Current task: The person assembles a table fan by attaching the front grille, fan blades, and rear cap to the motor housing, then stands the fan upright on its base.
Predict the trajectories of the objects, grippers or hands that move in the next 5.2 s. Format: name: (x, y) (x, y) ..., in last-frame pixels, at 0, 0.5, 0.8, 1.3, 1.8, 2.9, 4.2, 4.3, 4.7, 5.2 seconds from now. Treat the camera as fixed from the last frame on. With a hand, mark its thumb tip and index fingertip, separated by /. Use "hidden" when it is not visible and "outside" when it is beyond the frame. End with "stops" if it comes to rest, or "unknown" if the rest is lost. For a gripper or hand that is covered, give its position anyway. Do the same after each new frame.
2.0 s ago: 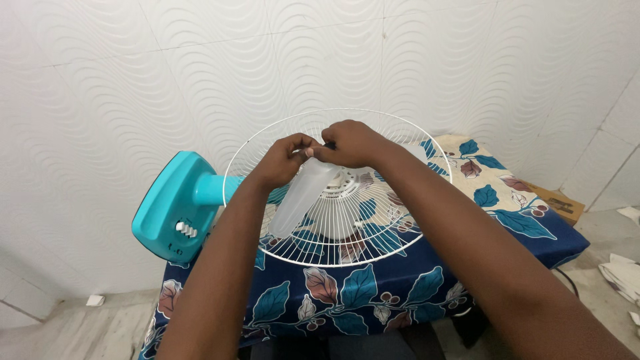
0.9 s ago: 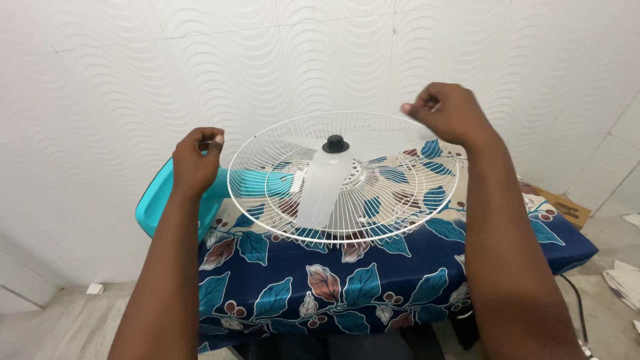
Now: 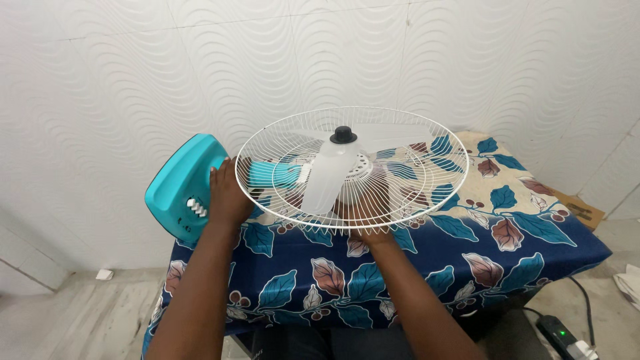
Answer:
teal and white table fan: (308, 173) (305, 174) (305, 173) (328, 136) (338, 103) (309, 98) (295, 106) stops
left hand: (259, 182)/(246, 156) (261, 185)/(247, 159) (264, 185)/(250, 160) (279, 162)/(269, 136) (312, 153)/(298, 134) (322, 147)/(312, 137) (285, 178)/(290, 155) (291, 178)/(296, 153) (312, 184)/(324, 150) (332, 178)/(339, 144)
right hand: (334, 202)/(353, 180) (325, 199)/(352, 177) (324, 199)/(353, 176) (349, 154)/(379, 119) (369, 113)/(388, 46) (334, 87)/(321, 10) (289, 176)/(293, 154) (292, 178)/(298, 152) (303, 195)/(305, 170) (298, 188)/(302, 175)

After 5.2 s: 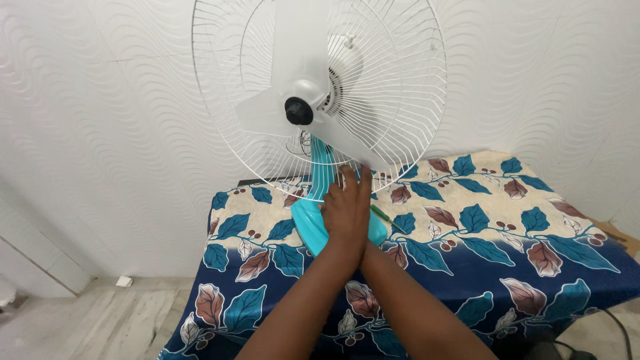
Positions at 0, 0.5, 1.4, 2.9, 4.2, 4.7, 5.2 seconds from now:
left hand: (354, 199)/(362, 165) (350, 195)/(358, 163) (265, 186)/(264, 175) (255, 158)/(233, 152) (287, 226)/(276, 218) (285, 230)/(272, 215) (285, 230)/(271, 215)
right hand: (318, 207)/(323, 194) (321, 207)/(328, 199) (318, 209)/(337, 172) (318, 210)/(336, 173) (306, 202)/(330, 171) (315, 197)/(331, 171) (327, 204)/(338, 175)

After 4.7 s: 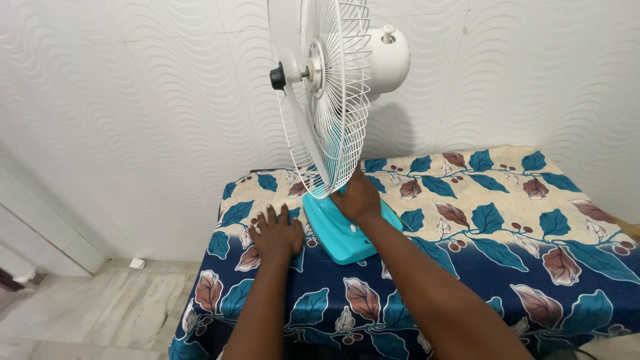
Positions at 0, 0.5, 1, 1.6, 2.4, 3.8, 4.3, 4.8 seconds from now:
green-handled screwdriver: (397, 210) (397, 210) (397, 210) (397, 210) (397, 210) (406, 193) (344, 233) (353, 236)
left hand: (294, 221)/(281, 205) (294, 221)/(280, 205) (293, 220)/(280, 207) (295, 219)/(280, 206) (302, 219)/(281, 206) (331, 229)/(300, 205) (325, 228)/(304, 212) (319, 214)/(315, 212)
right hand: (325, 189)/(343, 163) (337, 196)/(349, 167) (329, 196)/(357, 165) (327, 193)/(347, 152) (332, 224)/(350, 192) (412, 200)/(413, 190) (356, 230)/(350, 223) (383, 204)/(376, 203)

